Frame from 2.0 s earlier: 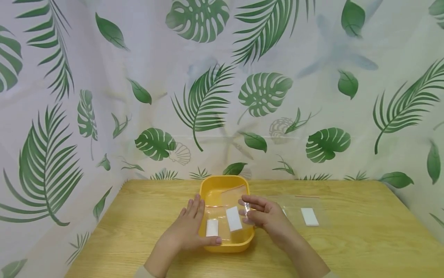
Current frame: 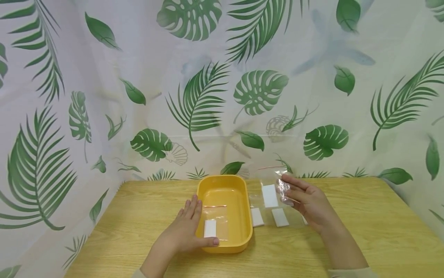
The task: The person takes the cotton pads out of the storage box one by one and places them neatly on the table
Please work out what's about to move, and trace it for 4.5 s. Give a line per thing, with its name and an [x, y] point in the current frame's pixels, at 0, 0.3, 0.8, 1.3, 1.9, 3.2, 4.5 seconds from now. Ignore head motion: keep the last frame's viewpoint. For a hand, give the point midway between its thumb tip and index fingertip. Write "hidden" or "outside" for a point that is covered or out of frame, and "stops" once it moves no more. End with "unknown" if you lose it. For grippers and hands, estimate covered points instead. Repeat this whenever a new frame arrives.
white cotton pad in clear zip bag: [273, 190] [279, 188] [284, 187] [286, 188] [291, 188] [312, 188] [329, 194]
right hand: [284, 180] [288, 178] [294, 178] [296, 179] [300, 179] [319, 176] [332, 179]

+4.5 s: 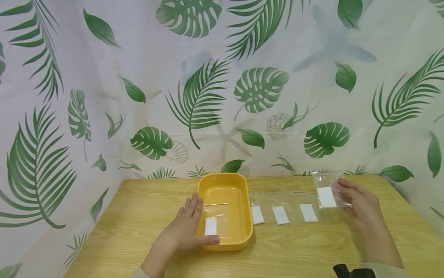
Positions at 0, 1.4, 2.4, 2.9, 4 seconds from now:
white cotton pad in clear zip bag: [330, 192] [335, 201] [336, 207] stops
right hand: [332, 177] [337, 187] [339, 189] [338, 186] [298, 178]

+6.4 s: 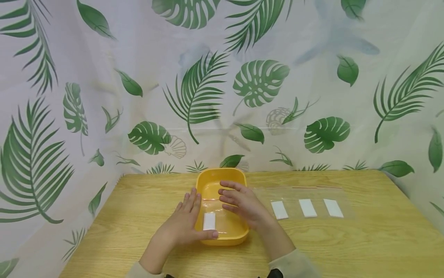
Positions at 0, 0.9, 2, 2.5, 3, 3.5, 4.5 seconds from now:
white cotton pad in clear zip bag: [214, 217] [214, 217] [214, 211] [212, 207] [212, 200] [217, 198] [238, 189]
right hand: [229, 184] [229, 186] [226, 189] [222, 191] [226, 185] [231, 181] [251, 176]

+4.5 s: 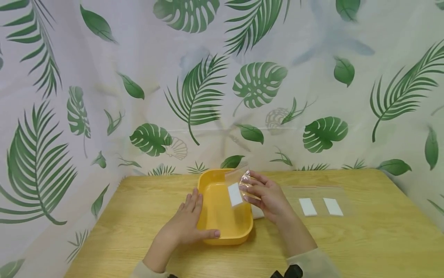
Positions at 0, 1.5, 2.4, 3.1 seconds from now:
white cotton pad in clear zip bag: [239, 189] [287, 185] [316, 185] hidden
right hand: [251, 176] [295, 173] [324, 172] unknown

